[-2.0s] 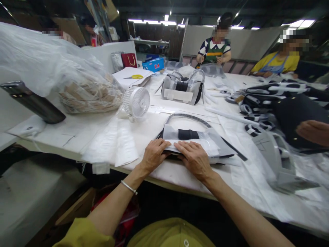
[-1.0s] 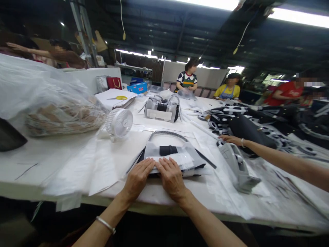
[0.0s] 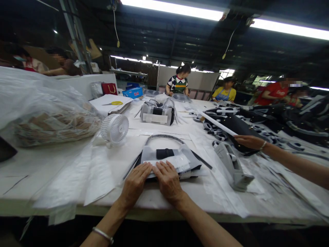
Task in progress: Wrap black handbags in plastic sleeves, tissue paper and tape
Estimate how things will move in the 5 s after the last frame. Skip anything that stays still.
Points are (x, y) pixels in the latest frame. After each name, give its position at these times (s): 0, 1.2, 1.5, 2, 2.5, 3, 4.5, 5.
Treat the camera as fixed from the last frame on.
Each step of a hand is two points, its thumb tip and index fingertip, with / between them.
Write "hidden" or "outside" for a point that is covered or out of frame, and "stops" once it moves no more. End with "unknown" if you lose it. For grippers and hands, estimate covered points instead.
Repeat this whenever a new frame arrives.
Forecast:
black handbag in protective wrap: (167, 162) (169, 162) (169, 162) (169, 163) (171, 163) (170, 162) (160, 150) (158, 147)
translucent white wrapping strip: hidden hidden hidden hidden hidden hidden (216, 177) (209, 172)
left hand: (143, 174)/(153, 167) (143, 176)/(136, 162) (145, 171)/(140, 161) (150, 167)/(145, 159) (151, 165)/(147, 162) (151, 174)/(159, 164) (141, 160)/(141, 152) (138, 161)/(136, 153)
right hand: (159, 173)/(152, 167) (158, 175)/(152, 168) (159, 175)/(153, 168) (153, 183)/(152, 168) (161, 176)/(155, 167) (161, 173)/(156, 165) (205, 178)/(206, 180) (202, 179)/(202, 178)

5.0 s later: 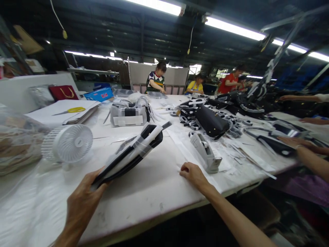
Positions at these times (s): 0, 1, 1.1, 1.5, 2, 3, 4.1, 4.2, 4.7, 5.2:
black handbag in protective wrap: (131, 154) (133, 154) (133, 154) (132, 151) (133, 152) (148, 151) (141, 165) (142, 165) (144, 165) (145, 166)
translucent white wrapping strip: (187, 165) (154, 195) (152, 196) (151, 190) (148, 189) (143, 189) (143, 148) (142, 148) (132, 151) (132, 164)
left hand: (105, 178)/(102, 170) (105, 182)/(103, 172) (105, 182)/(103, 172) (104, 182)/(100, 173) (105, 183)/(102, 174) (126, 164)/(129, 155) (125, 183)/(133, 175) stops
right hand: (181, 173)/(181, 173) (153, 173)/(157, 159) (151, 171)/(154, 158) (150, 170)/(154, 158) unknown

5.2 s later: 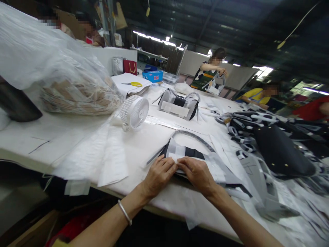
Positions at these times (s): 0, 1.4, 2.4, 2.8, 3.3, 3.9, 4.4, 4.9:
black handbag in protective wrap: (194, 163) (201, 170) (200, 169) (200, 170) (201, 170) (201, 174) stops
translucent white wrapping strip: (179, 154) (181, 192) (182, 163) (183, 165) (179, 176) (181, 177) stops
left hand: (173, 169)/(178, 166) (177, 178)/(183, 174) (174, 176)/(183, 165) (175, 177)/(180, 174) (175, 179)/(182, 174) (177, 195)/(182, 177) (173, 180)/(182, 177) (181, 181)/(182, 177)
right hand: (180, 163)/(178, 165) (171, 230)/(174, 234) (185, 169)/(181, 174) (185, 188)/(179, 185) (177, 162)/(174, 151) (181, 184)/(180, 179) stops

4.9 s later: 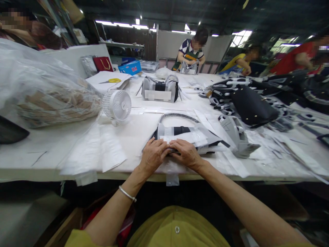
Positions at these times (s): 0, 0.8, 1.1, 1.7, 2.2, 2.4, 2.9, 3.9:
translucent white wrapping strip: (170, 147) (170, 148) (172, 165) (168, 166) (170, 146) (170, 144) (170, 144) (169, 140)
left hand: (169, 149)/(170, 146) (168, 151)/(170, 149) (168, 152)/(171, 146) (167, 150)/(172, 147) (167, 155)/(167, 144) (168, 150)/(167, 149) (164, 144)/(167, 147) (174, 153)/(176, 145)
right hand: (171, 152)/(169, 148) (176, 169)/(172, 156) (180, 177)/(171, 172) (174, 172)/(166, 176) (170, 144)/(171, 148) (170, 141)/(171, 144) (168, 139)/(171, 143) (172, 139)/(174, 140)

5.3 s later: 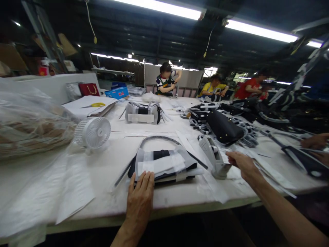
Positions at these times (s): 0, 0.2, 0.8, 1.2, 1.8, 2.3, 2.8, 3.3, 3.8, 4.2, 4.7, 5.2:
piece of clear tape: (224, 157) (215, 160) (173, 173) (142, 169) (143, 169) (145, 168) (147, 166) (149, 166) (149, 166) (150, 165) (150, 162) (150, 162)
left hand: (150, 184)/(155, 173) (151, 184)/(155, 173) (151, 185)/(154, 174) (150, 184)/(153, 174) (148, 184)/(152, 174) (147, 185)/(153, 174) (148, 184)/(153, 173) (149, 183)/(154, 173) (149, 183)/(154, 173) (149, 183)/(155, 172) (140, 161)/(140, 165) (141, 164)/(140, 170)

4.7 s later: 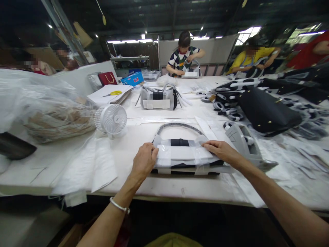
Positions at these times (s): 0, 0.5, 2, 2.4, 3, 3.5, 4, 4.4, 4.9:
piece of clear tape: (164, 150) (165, 150) (165, 150) (165, 150) (164, 151) (166, 151) (165, 154) (165, 151) (162, 161)
left hand: (154, 149)/(155, 152) (156, 151)/(155, 157) (154, 143)/(153, 146) (153, 148)/(152, 148) (154, 144)/(153, 150) (161, 147)/(162, 144) (166, 143)/(163, 144) (155, 131)/(154, 135) (154, 131)/(154, 130)
right hand: (204, 145)/(202, 148) (206, 145)/(204, 151) (174, 172)/(171, 149) (172, 172)/(170, 150) (170, 174)/(170, 150) (171, 175)/(169, 152) (191, 140)/(192, 143) (205, 133)/(206, 138) (219, 140)/(219, 131)

